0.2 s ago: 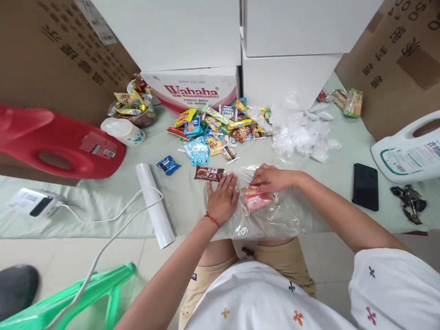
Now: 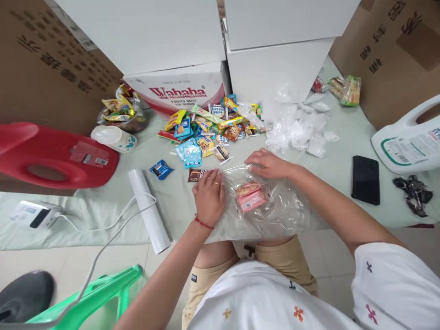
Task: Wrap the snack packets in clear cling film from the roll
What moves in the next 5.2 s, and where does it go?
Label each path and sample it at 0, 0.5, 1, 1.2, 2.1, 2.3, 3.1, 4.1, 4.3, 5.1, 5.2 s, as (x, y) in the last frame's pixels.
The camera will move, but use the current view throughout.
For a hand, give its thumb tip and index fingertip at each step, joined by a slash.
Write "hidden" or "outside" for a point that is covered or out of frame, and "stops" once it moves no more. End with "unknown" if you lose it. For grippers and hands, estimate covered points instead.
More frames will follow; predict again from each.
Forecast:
pink snack packet: (252, 202) (252, 202) (254, 213) (257, 210) (258, 203) (256, 204) (257, 201) (247, 201) (247, 203) (256, 189) (256, 190)
pink and orange snack packet: (247, 190) (247, 190) (249, 198) (253, 197) (253, 191) (249, 193) (254, 187) (246, 191) (245, 192) (253, 184) (252, 185)
clear cling film sheet: (265, 206) (264, 203) (268, 214) (264, 213) (261, 196) (258, 197) (271, 189) (247, 196) (244, 198) (259, 185) (259, 187)
left hand: (223, 183)/(224, 174) (226, 178)/(231, 178) (246, 222)/(248, 208) (248, 217)/(253, 210) (249, 208)/(256, 205) (245, 228)/(251, 205) (242, 195)/(249, 187) (233, 191)/(230, 185) (224, 194)/(223, 196) (246, 191)/(248, 196) (248, 193)/(250, 198)
right hand: (250, 172)/(244, 166) (258, 171)/(253, 173) (267, 199)/(258, 201) (274, 202)/(263, 203) (265, 191)/(260, 191) (265, 190)/(262, 192) (283, 173)/(283, 163) (247, 196)/(246, 184) (250, 199)/(247, 184) (252, 209)/(247, 189) (250, 215)/(249, 193)

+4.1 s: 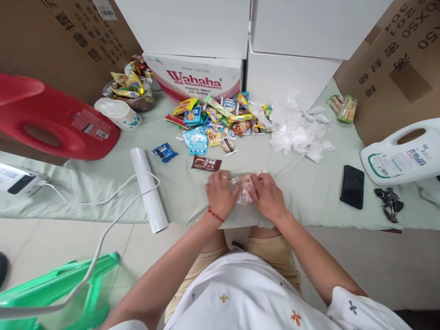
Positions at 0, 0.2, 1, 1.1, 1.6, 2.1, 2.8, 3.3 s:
pink snack packet: (247, 192) (248, 193) (258, 182) (259, 183) (255, 188) (251, 190) (257, 189) (250, 190)
pink and orange snack packet: (247, 183) (247, 184) (255, 177) (254, 178) (253, 180) (249, 180) (253, 180) (246, 180)
clear cling film sheet: (246, 189) (244, 190) (259, 180) (259, 182) (258, 183) (254, 184) (257, 185) (250, 184)
left hand: (235, 182)/(232, 176) (226, 184)/(224, 186) (248, 182)/(250, 187) (250, 185)/(251, 189) (234, 184)/(238, 174) (237, 190)/(239, 192) (254, 202)/(254, 182) (240, 205)/(242, 178)
right hand: (249, 188)/(248, 176) (251, 191)/(250, 176) (251, 201)/(251, 181) (249, 206)/(252, 184) (252, 205)/(253, 183) (251, 203)/(252, 181) (262, 194)/(255, 176) (251, 197)/(253, 174)

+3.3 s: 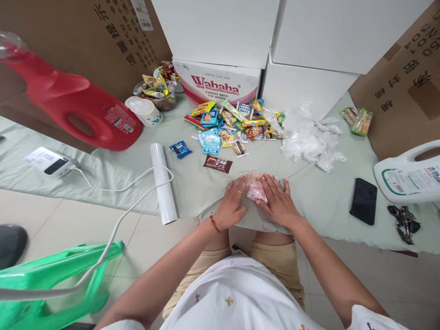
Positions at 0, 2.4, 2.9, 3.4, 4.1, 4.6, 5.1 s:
pink snack packet: (256, 193) (354, 120) stops
clear cling film sheet: (256, 188) (350, 120) stops
white cling film roll: (163, 183) (163, 183) (163, 183) (161, 180) (215, 206) (218, 209) (226, 227)
clear cling film sheet: hidden hidden hidden hidden hidden (231, 218) (251, 211)
left hand: (247, 206)/(251, 180) (249, 209)/(248, 214) (224, 220)/(226, 220) (167, 189)/(154, 184) (222, 215)/(213, 210) (199, 210)/(215, 210) (208, 201)/(227, 197)
right hand: (258, 200)/(262, 177) (354, 145)/(350, 148) (315, 138)/(312, 142) (321, 193)/(318, 195) (223, 184)/(216, 194) (213, 193)/(224, 200) (266, 187)/(278, 198)

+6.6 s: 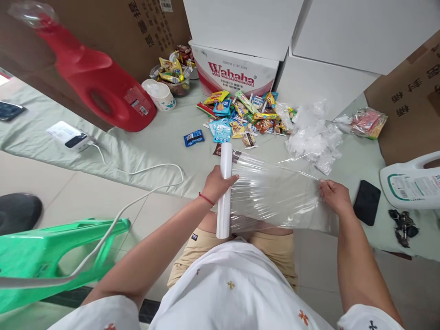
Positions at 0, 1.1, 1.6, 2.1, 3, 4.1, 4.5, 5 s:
white cling film roll: (217, 191) (199, 175) (179, 154) (164, 157) stops
clear cling film sheet: (275, 192) (254, 187) (253, 187) (253, 186) (273, 189) (257, 190) (254, 191) (251, 194)
brown and white snack packet: (248, 139) (248, 139) (248, 139) (248, 139) (248, 139) (249, 129) (245, 145) (252, 157)
right hand: (318, 181)/(318, 190) (269, 179)/(272, 165) (270, 180)/(272, 165) (270, 180)/(272, 165) (309, 173)/(311, 162) (242, 133)/(252, 131) (240, 145)/(248, 140) (244, 124)/(258, 120)

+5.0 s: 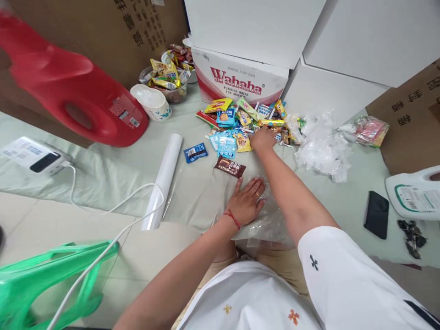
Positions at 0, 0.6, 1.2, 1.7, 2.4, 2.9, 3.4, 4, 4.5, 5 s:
clear cling film sheet: (265, 215) (274, 212) (274, 208) (275, 208) (275, 206) stops
brown and white snack packet: (263, 173) (282, 198) (274, 198) stops
blue and white snack packet: hidden hidden hidden hidden hidden hidden hidden (285, 153) (283, 188) (274, 207)
left hand: (264, 200)/(266, 185) (259, 194)/(263, 179) (254, 191)/(258, 176) (254, 191)/(258, 176) (253, 179)/(254, 166) (258, 173)/(259, 171) (254, 170)/(255, 171) (257, 168)/(256, 170) stops
right hand: (250, 135)/(264, 130) (283, 207)/(278, 186) (274, 189)/(271, 171) (280, 149)/(287, 143) (289, 174)/(286, 162) (287, 175)/(285, 171) (295, 157)/(289, 156) (284, 159)/(289, 153) (287, 197)/(279, 184) (277, 213)/(271, 196)

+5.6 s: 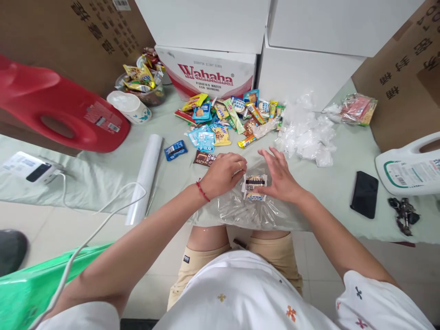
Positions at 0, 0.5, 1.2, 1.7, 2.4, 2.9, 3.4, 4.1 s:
clear cling film sheet: (253, 197) (253, 201) (257, 202) (266, 200) (267, 201) (254, 193) (242, 193) (252, 189)
left hand: (244, 170)/(245, 174) (236, 183)/(237, 184) (249, 202)/(254, 192) (252, 195)/(256, 193) (252, 194)/(255, 195) (254, 194)/(253, 197) (242, 217)/(234, 182) (242, 190)/(245, 181)
right hand: (253, 186)/(259, 149) (263, 184)/(258, 183) (268, 197)/(256, 190) (281, 229)/(273, 230) (281, 218)/(292, 184) (265, 185)/(262, 185) (261, 177)/(264, 181) (258, 178)/(263, 182)

